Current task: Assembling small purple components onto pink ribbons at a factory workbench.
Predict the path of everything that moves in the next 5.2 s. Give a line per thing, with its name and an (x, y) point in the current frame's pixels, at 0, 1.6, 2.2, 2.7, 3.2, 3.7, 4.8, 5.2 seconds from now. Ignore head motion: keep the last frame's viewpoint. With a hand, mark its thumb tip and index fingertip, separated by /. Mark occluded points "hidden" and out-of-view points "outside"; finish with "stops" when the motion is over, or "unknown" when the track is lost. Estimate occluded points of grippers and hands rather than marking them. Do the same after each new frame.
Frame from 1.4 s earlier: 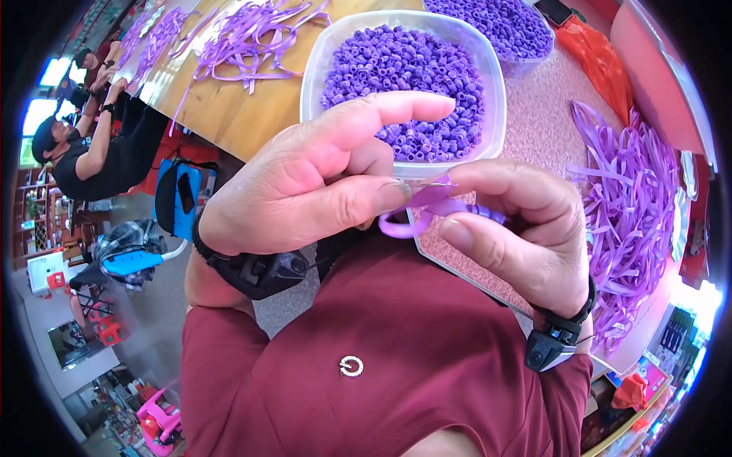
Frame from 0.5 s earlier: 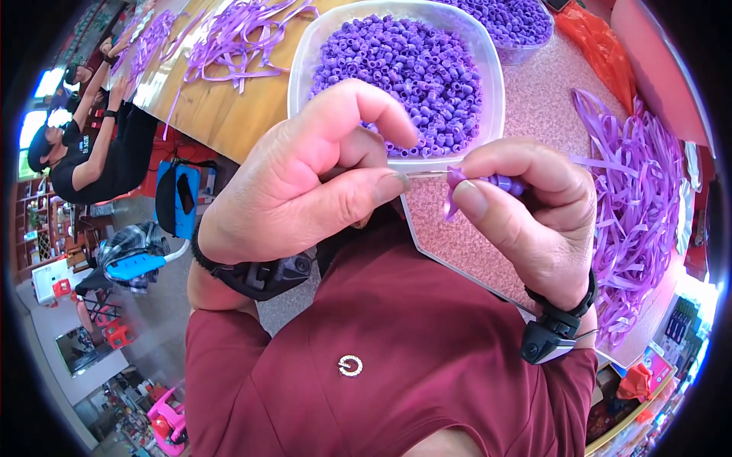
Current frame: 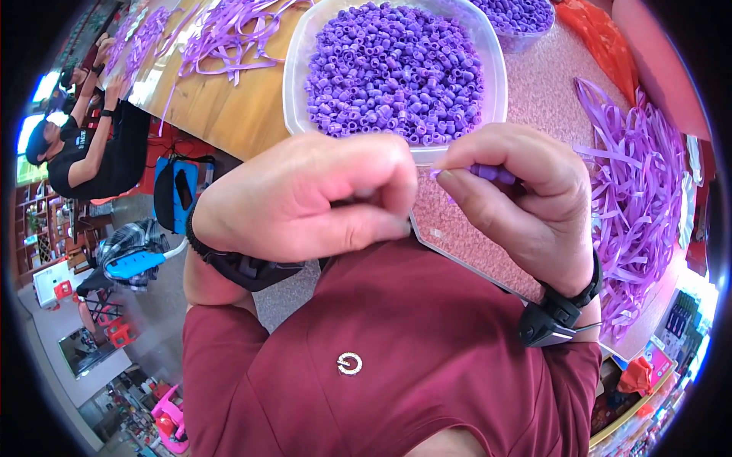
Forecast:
thin metal threading needle: hidden hidden hidden hidden (371, 54) hidden (456, 135) (453, 141)
pink-purple ribbon with beads: (475, 173) (229, 15) (249, 20) hidden hidden hidden hidden hidden
purple barrel bead: hidden hidden hidden hidden hidden hidden (471, 133) (425, 160)
left hand: (384, 222)/(387, 206) (208, 19)/(205, 24) (240, 28)/(240, 27) (216, 17)/(219, 19) (353, 52)/(351, 53) (365, 59)/(361, 58) (443, 141)/(473, 118) (408, 169)/(425, 149)
right hand: (454, 178)/(452, 161) (574, 170)/(569, 162) (570, 162)/(567, 160) (568, 161)/(565, 156) (567, 164)/(565, 158) (567, 166)/(563, 159) (527, 113)/(524, 89) (496, 15)/(497, 5)

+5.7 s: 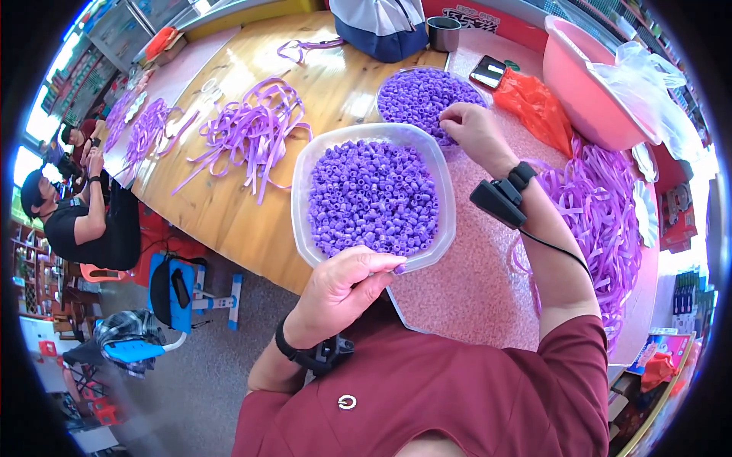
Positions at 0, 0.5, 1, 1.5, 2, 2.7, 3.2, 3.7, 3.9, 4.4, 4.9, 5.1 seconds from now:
thin metal threading needle: (415, 262) (413, 267) (490, 236) (489, 227) (487, 221) hidden hidden hidden hidden (485, 262) (497, 253) (495, 251)
pink-purple ribbon: hidden hidden hidden hidden hidden hidden (531, 223) (518, 240) (521, 238) (528, 235) (509, 250) (503, 252)
purple barrel bead: (398, 270) (422, 265) (481, 241) (481, 231) (478, 226) (438, 241) hidden hidden hidden (467, 266) (477, 258) (475, 257)
small purple bead: hidden (484, 176) (508, 213) (499, 217) (497, 213) (449, 234) (435, 243) (422, 252) (417, 255) (479, 265) (490, 256) (487, 257)
left hand: (389, 277)/(399, 263) (409, 272)/(425, 254) (460, 246)/(475, 230) (460, 237)/(472, 220) (460, 233)/(469, 218) (437, 248)/(451, 211) (406, 258)/(416, 234) (410, 265)/(420, 241) (411, 265)/(421, 241) (457, 275)/(481, 250) (473, 268)/(495, 232) (475, 270)/(497, 241)
right hand: (445, 122)/(444, 119) (496, 166)/(478, 151) (528, 208)/(515, 184) (523, 215)/(513, 191) (520, 212)/(510, 189) (460, 241)/(468, 212) (542, 232)/(541, 220) (529, 216)/(530, 216) (531, 214)/(533, 213) (533, 247)/(520, 228) (507, 255)/(506, 245) (500, 259)/(506, 248)

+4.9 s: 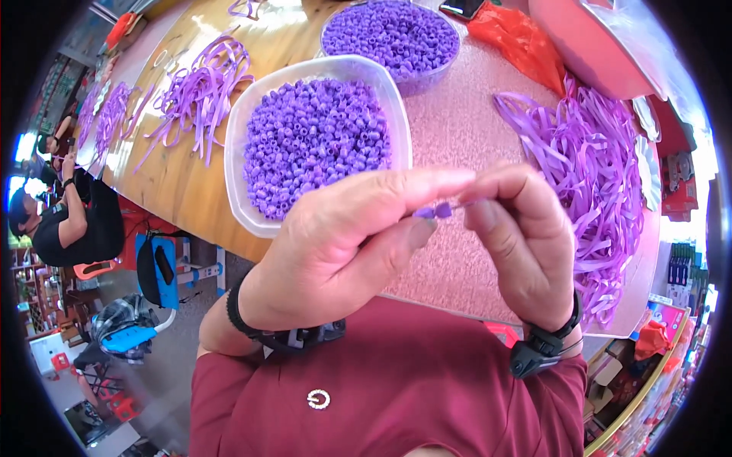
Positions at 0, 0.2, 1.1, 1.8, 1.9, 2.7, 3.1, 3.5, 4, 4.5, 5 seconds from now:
thin metal threading needle: (454, 207) (451, 204) (439, 193) (394, 221) (395, 229) (211, 193) (220, 201) (239, 217) (259, 222) (245, 176) (268, 203)
pink-purple ribbon: (475, 202) (466, 205) hidden (450, 230) (448, 239) (346, 153) (350, 147) (301, 209) (270, 260) (272, 231) (266, 250)
purple barrel bead: (424, 214) (422, 212) (414, 204) (406, 219) (409, 227) hidden hidden hidden hidden hidden hidden
small purple bead: (443, 210) (440, 213) (426, 197) (423, 217) (426, 225) hidden hidden hidden hidden hidden hidden
left hand: (418, 228)/(449, 176) (422, 230)/(454, 189) (411, 214)/(426, 178) (374, 227)/(360, 228) (376, 232)/(361, 236) (195, 192)/(185, 209) (209, 213)/(195, 226) (220, 229)/(207, 236) (237, 236)/(226, 238) (228, 189)/(218, 199) (245, 219)/(236, 221)
right hand: (470, 209)/(469, 195) (463, 214)/(469, 199) (446, 204)/(450, 197) (425, 248)/(426, 188) (413, 262)/(410, 191) (568, 120)/(552, 115) (604, 117)/(583, 98) (370, 164)/(342, 114) (262, 225)/(249, 218) (289, 200)/(282, 195) (262, 210)/(253, 202)

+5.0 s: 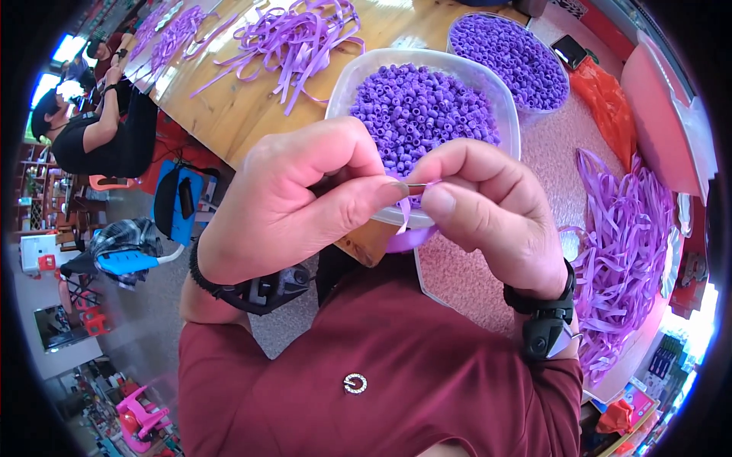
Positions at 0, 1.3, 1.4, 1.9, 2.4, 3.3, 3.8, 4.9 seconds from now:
thin metal threading needle: (419, 185) hidden hidden hidden (445, 142) (452, 144) hidden (491, 207)
pink-purple ribbon: (408, 234) (422, 60) (383, 23) hidden hidden hidden hidden hidden
purple barrel bead: hidden hidden hidden hidden hidden hidden (505, 180) (512, 207)
left hand: (386, 192)/(368, 189) (262, 14)/(272, 17) outside (354, 57)/(358, 58) (423, 141)/(445, 134) (435, 141)/(459, 135) (473, 197)/(500, 165) (461, 212)/(473, 194)
right hand: (438, 195)/(411, 179) (555, 173)/(549, 126) (581, 183)/(577, 145) (557, 236)/(554, 222) (538, 236)/(539, 222) (539, 234)/(541, 220) (543, 192)/(501, 179) (531, 202)/(503, 198)

